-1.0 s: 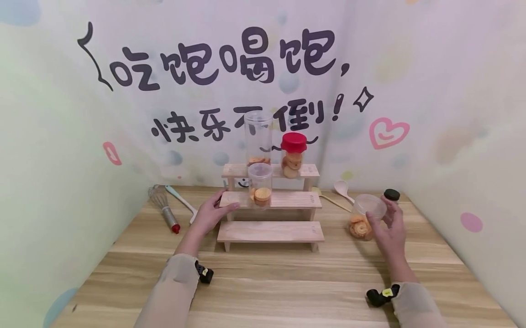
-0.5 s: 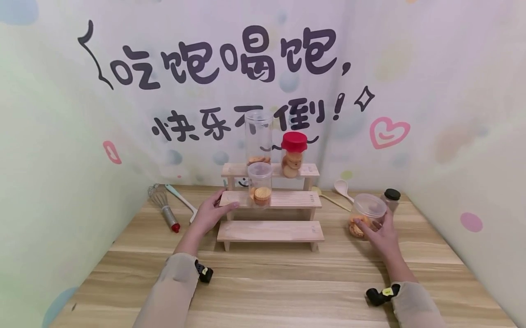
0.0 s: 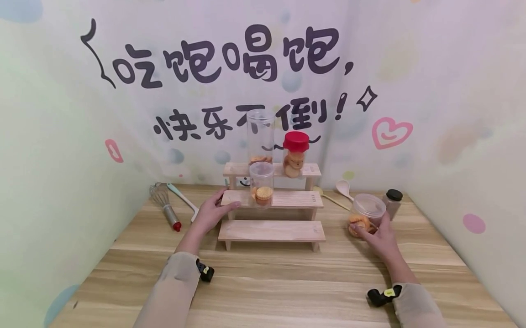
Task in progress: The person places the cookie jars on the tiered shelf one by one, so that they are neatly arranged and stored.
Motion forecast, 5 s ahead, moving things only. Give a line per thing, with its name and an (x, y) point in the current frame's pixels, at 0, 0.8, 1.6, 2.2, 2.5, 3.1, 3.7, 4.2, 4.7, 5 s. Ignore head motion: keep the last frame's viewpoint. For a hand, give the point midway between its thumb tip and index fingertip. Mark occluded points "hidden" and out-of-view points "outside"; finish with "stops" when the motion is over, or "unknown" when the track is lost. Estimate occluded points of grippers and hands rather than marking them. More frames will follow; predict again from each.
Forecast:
wide clear plastic cookie jar: (365, 217) (362, 217) (368, 214) (348, 211) (339, 207) (326, 200) (315, 199) (306, 193) (302, 188) (300, 188)
right hand: (365, 216) (361, 219) (363, 214) (343, 211) (335, 207) (322, 203) (311, 200) (301, 195) (297, 195) (294, 193)

